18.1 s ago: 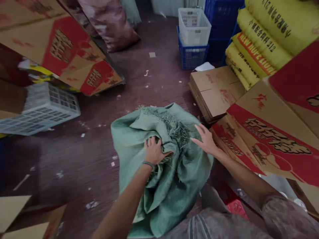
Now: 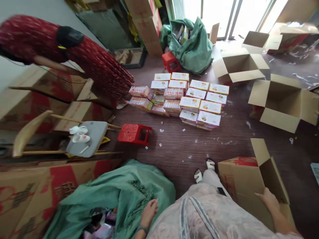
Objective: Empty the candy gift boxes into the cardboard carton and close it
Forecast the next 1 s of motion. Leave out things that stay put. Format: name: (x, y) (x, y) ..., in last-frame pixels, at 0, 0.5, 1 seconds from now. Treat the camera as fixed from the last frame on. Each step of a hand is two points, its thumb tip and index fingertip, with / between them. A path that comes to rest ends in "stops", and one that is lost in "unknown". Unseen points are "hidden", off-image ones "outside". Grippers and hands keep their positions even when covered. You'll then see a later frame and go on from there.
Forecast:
open cardboard carton with red print: (254, 186) (222, 161) hidden
left hand: (161, 195)/(159, 201) (149, 145)/(150, 147) (147, 112)/(148, 113)
right hand: (257, 191)/(260, 193) (220, 177)/(222, 178) unknown

